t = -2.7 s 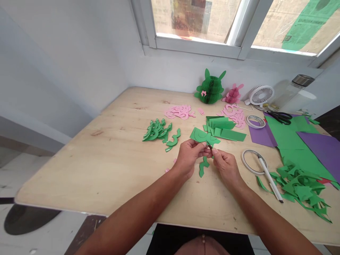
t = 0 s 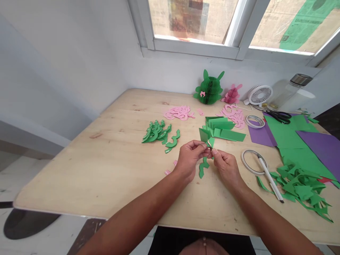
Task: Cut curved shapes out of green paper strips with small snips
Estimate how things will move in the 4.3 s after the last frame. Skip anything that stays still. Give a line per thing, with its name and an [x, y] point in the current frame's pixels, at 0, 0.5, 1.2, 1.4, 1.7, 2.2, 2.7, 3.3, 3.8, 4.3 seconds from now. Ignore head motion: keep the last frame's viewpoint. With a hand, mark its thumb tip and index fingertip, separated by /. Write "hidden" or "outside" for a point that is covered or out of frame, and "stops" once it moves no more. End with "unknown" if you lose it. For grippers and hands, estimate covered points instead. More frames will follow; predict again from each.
small thread snips: [211, 149] [222, 144] [230, 139] [231, 139] [233, 141] [236, 143] [241, 142] stops
green paper strip with traced curves: [206, 137] [210, 142] [210, 142] [210, 142] [211, 141] [215, 143] [223, 146] [219, 142] [216, 141] [216, 140]
left hand: [209, 145]/[206, 146] [199, 144]/[200, 146] [206, 148]/[205, 151] [209, 147]/[206, 150] [211, 147]/[209, 150] [212, 149]/[209, 153] [222, 157]/[218, 152] [214, 146]/[208, 147] [213, 142]/[207, 142] [216, 142]/[211, 145]
right hand: [212, 150]/[209, 161] [224, 143]/[215, 152] [234, 139]/[222, 147] [235, 139]/[222, 147] [237, 140]/[225, 148] [229, 142]/[225, 146] [231, 141]/[235, 149] [226, 142]/[229, 146] stops

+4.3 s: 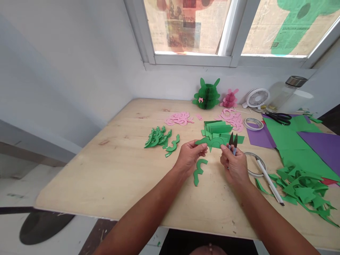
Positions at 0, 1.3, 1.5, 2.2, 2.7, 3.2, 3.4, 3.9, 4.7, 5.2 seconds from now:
small thread snips: [233, 145] [229, 146] [229, 146] [220, 148] [228, 147] [226, 147] [225, 146] [216, 151] [214, 154] [213, 153]
green paper strip with traced curves: [211, 142] [209, 143] [210, 144] [201, 137] [209, 144] [207, 145] [205, 143] [199, 139] stops
left hand: [210, 144]/[206, 147] [212, 146]/[210, 151] [212, 146]/[210, 150] [203, 139]/[202, 144] [212, 147]/[210, 150] [214, 148]/[212, 152] [211, 145]/[209, 148] [204, 140]/[202, 145] [207, 143]/[206, 147] [206, 142]/[206, 146]
right hand: [220, 145]/[225, 150] [218, 146]/[221, 150] [218, 147]/[220, 150] [221, 144]/[213, 152] [216, 148]/[221, 154] [214, 149]/[220, 155] [217, 146]/[217, 151] [217, 147]/[209, 155] [215, 148]/[212, 162] [215, 147]/[213, 164]

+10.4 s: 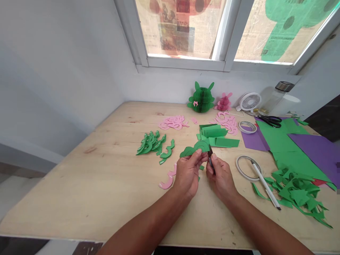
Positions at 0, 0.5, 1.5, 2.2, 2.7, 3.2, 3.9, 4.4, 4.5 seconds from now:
right hand: [213, 153]/[212, 171] [213, 154]/[212, 171] [212, 154]/[206, 164] [212, 154]/[206, 165] stops

